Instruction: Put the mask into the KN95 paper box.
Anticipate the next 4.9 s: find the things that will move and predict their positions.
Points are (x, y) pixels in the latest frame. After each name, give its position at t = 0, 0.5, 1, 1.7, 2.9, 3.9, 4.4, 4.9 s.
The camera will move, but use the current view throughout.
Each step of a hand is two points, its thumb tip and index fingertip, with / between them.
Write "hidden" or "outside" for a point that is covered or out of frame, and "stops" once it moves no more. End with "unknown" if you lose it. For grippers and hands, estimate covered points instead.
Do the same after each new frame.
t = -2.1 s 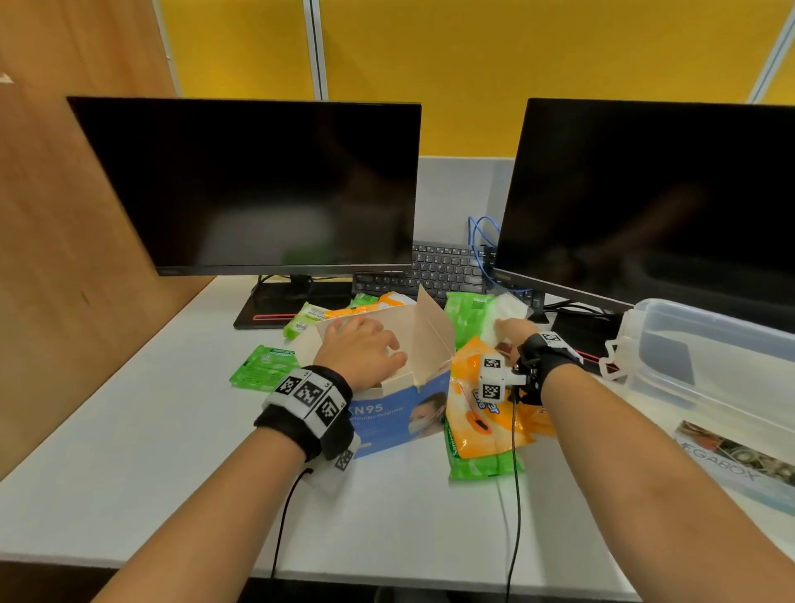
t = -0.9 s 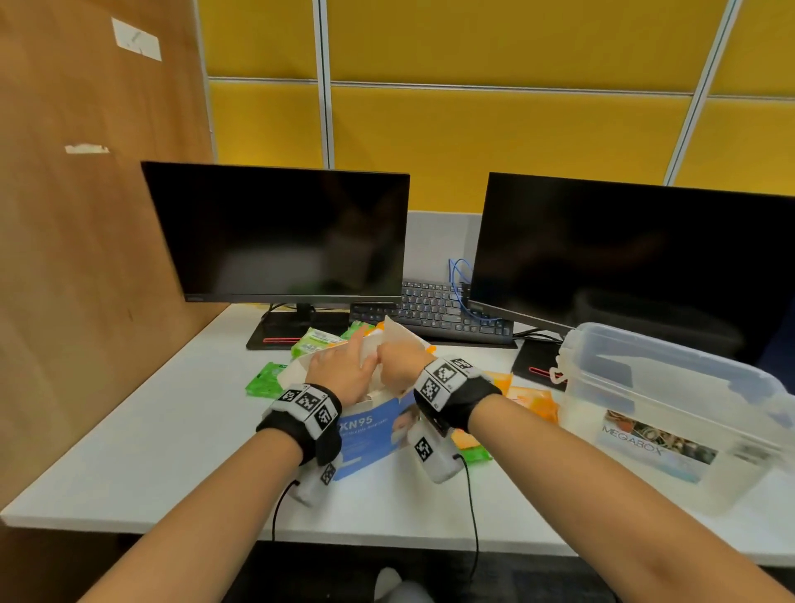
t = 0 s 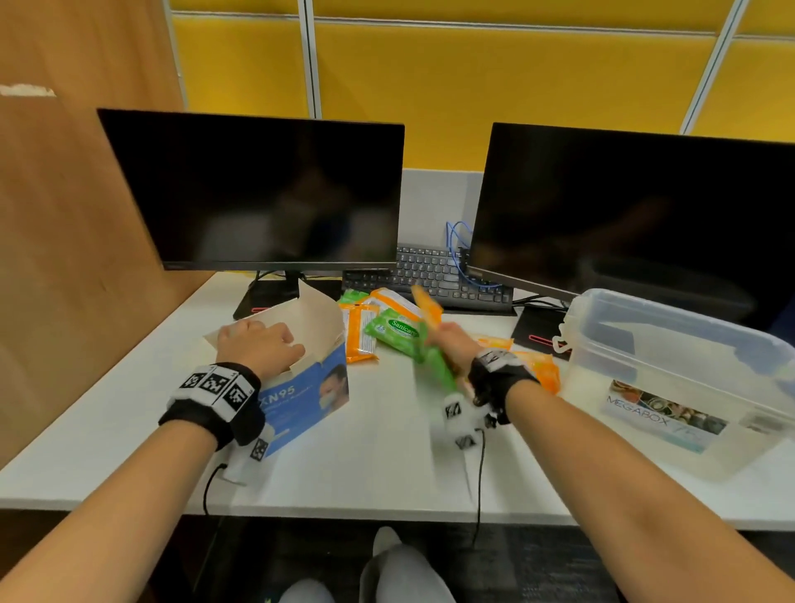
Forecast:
blue KN95 paper box: (298, 383) (400, 391) (446, 363) (426, 359) (430, 355) (387, 372) (387, 376) (385, 379)
white wrapped mask: hidden hidden hidden hidden (345, 242) (416, 281) (406, 289) (399, 298)
green wet wipe pack: (435, 361) hidden hidden hidden hidden (466, 314) stops
orange Tender Love wipe pack: (427, 311) hidden hidden hidden hidden (498, 340) stops
left hand: (298, 343)/(288, 335) (412, 346)/(407, 334) (333, 347)/(315, 327) (336, 355)/(331, 357) (312, 232)/(316, 224) (367, 319)/(384, 309) (379, 335)/(382, 336) (387, 343)/(377, 318)
right hand: (423, 349)/(427, 345) (401, 315)/(408, 281) (497, 296)/(496, 300) (469, 294)/(458, 292) (474, 298)/(459, 288) (431, 266)/(437, 234) (424, 278)/(424, 251) (408, 312)/(405, 289)

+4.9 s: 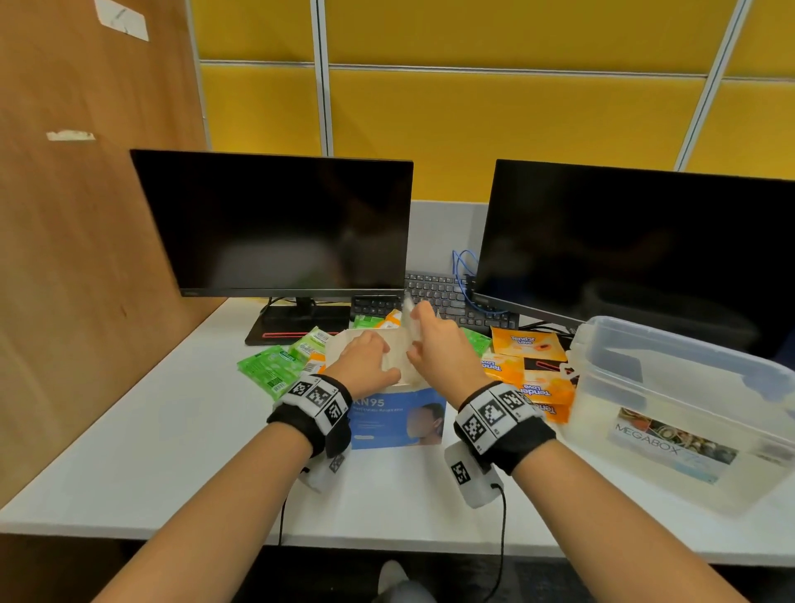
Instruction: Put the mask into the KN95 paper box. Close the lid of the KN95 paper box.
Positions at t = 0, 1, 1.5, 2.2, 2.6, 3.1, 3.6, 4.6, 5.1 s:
left hand: (397, 369)/(387, 345) (328, 334)/(338, 332) (367, 349)/(352, 333) (347, 327)/(361, 326) (370, 357)/(371, 359) (397, 410)/(396, 392) (342, 374)/(353, 365) (358, 379)/(375, 366) (359, 381)/(371, 371)
right hand: (418, 340)/(414, 317) (431, 337)/(437, 330) (422, 354)/(429, 337) (415, 337)/(423, 315) (422, 355)/(431, 356) (418, 366)/(432, 368) (438, 373)/(434, 368) (439, 370)/(431, 364) (433, 362)/(425, 355)

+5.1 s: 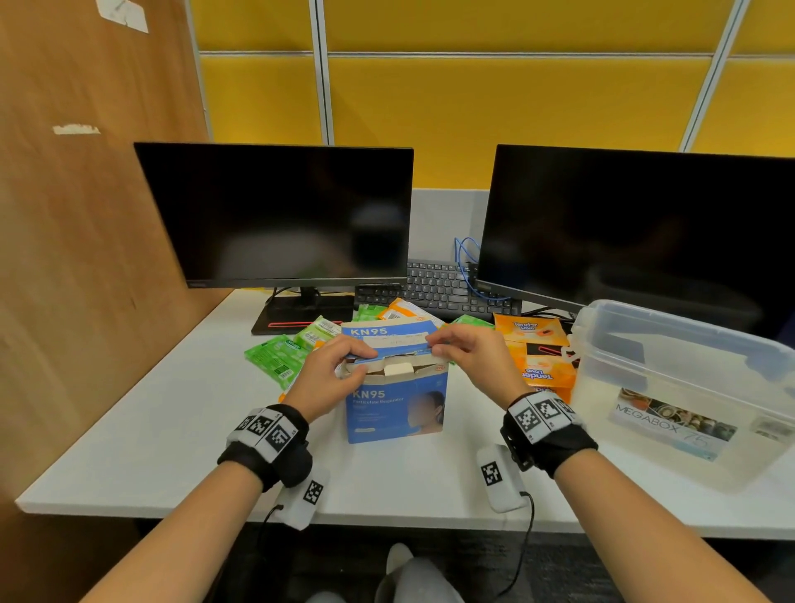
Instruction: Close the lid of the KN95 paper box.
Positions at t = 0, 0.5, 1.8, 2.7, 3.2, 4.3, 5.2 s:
left hand: (363, 365)/(374, 355) (361, 366)/(374, 356) (380, 359)/(401, 363) (364, 358)/(379, 351) (360, 361)/(364, 353) (358, 359)/(365, 356) (383, 365)/(395, 343)
right hand: (435, 346)/(427, 339) (445, 354)/(437, 350) (449, 355)/(425, 351) (426, 357)/(425, 357) (418, 356)/(409, 350) (398, 357)/(401, 360) (422, 358)/(418, 349)

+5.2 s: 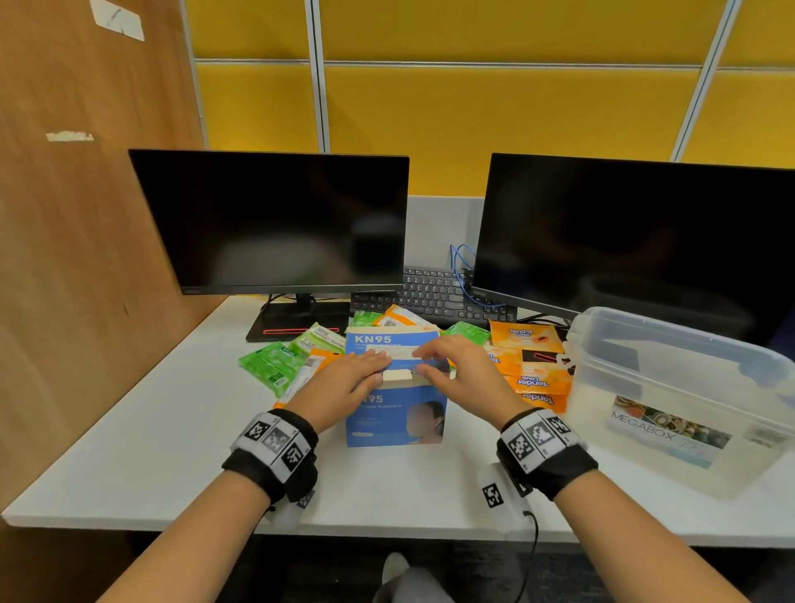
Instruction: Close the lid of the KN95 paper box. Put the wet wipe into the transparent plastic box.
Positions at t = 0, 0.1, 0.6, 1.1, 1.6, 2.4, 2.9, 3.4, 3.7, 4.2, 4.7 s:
blue KN95 paper box: (396, 393) (395, 393) (396, 394) (397, 393) (381, 405) (318, 421) (250, 423) (181, 421) (159, 408) (246, 399) (313, 386)
transparent plastic box: (681, 398) (681, 398) (681, 398) (681, 398) (681, 398) (681, 398) (681, 398) (681, 398) (681, 398) (681, 398) (698, 388)
orange wet wipe pack: (306, 375) (306, 375) (306, 375) (306, 375) (306, 375) (306, 375) (306, 375) (306, 375) (246, 390) (359, 409) (456, 407)
green wet wipe pack: (272, 366) (272, 366) (272, 366) (272, 366) (272, 366) (272, 366) (272, 366) (272, 366) (232, 340) (325, 365) (385, 372)
left hand: (379, 374)/(390, 351) (374, 365)/(383, 337) (385, 382)/(384, 348) (383, 372)/(389, 352) (403, 419)/(392, 360) (356, 395)/(349, 358) (256, 379)/(278, 364) (232, 404)/(262, 348) (226, 377)/(217, 335) (309, 394)/(304, 366) (449, 421)/(443, 378)
right hand: (418, 366)/(414, 357) (405, 381)/(399, 361) (407, 376)/(402, 375) (421, 367)/(416, 354) (422, 378)/(412, 364) (389, 412)/(387, 390) (337, 382)/(329, 362) (245, 386)/(242, 356) (233, 402)/(242, 377) (338, 423)/(337, 395) (541, 341)/(573, 324)

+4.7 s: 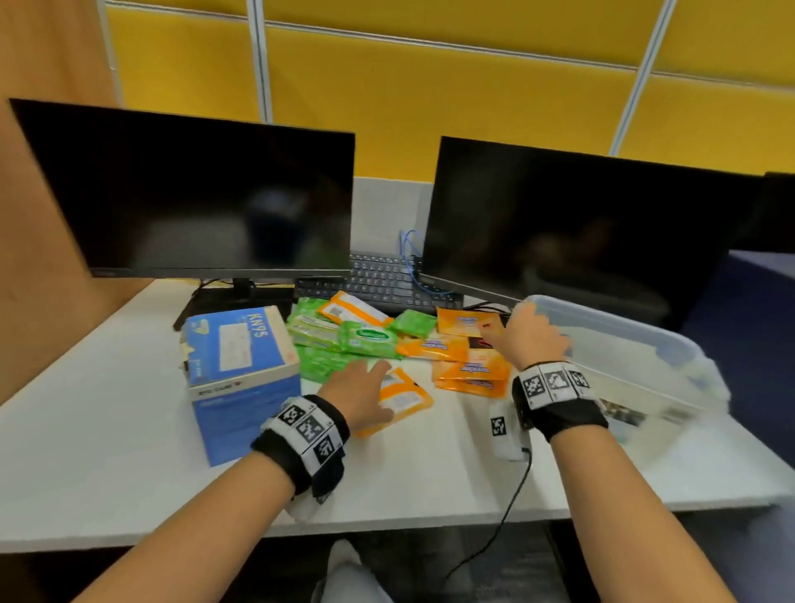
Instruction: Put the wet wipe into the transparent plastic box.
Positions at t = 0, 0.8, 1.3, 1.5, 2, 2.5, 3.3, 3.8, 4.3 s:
transparent plastic box: (621, 373) (557, 371) stops
orange wet wipe pack: (395, 398) (407, 333) (506, 333) (493, 364) (484, 404) (481, 414) (481, 414) hidden hidden
green wet wipe pack: (323, 363) (323, 363) (323, 363) (335, 364) (335, 362) (456, 310) (504, 380) (487, 394) (540, 407)
green Sanicare wet wipe pack: (369, 339) (369, 339) (369, 339) (369, 339) (369, 339) (369, 339) (369, 339) (364, 330) (422, 270)
left hand: (390, 411)/(386, 367) (391, 308)/(408, 318) (383, 344)/(369, 324) (352, 387)/(333, 359) (343, 374)/(343, 379) (401, 313)/(401, 320) (389, 346)/(381, 361) (369, 322)/(358, 333) (409, 269)/(396, 255)
right hand: (483, 329)/(513, 312) (457, 302)/(454, 299) (516, 314)/(515, 313) (507, 330)/(502, 337) (500, 399)/(499, 395) (460, 319)/(471, 273) (492, 362)/(489, 355) (489, 392)/(487, 387) (497, 285)/(497, 271)

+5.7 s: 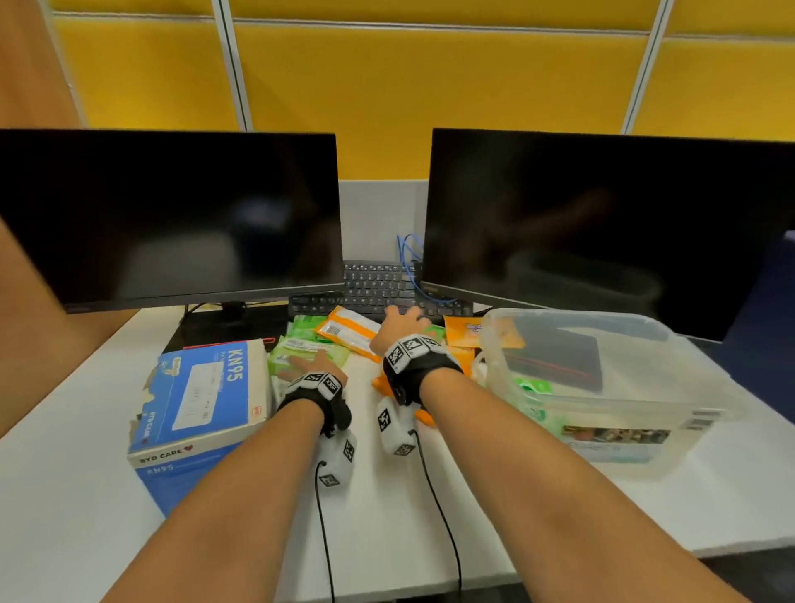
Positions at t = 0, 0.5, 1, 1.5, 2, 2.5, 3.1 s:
green wet wipe pack: (434, 333) (413, 331) (388, 293) (542, 359) hidden hidden hidden
light green wet wipe pack: (302, 357) (297, 359) (309, 362) (447, 285) (540, 333) (540, 402) hidden
orange and white wipe pack: (352, 332) (352, 332) (363, 338) (372, 349) (387, 365) stops
left hand: (343, 376)/(323, 345) (335, 373)/(328, 346) (339, 357)/(324, 333) (436, 275)/(425, 271) (528, 302)/(515, 292) (532, 362)/(528, 363) (461, 337)/(461, 320)
right hand: (382, 341)/(395, 313) (390, 369)/(397, 340) (400, 287)/(415, 280) (556, 348)/(569, 349) (575, 317)/(556, 323) (540, 390)/(543, 385) (493, 297)/(478, 283)

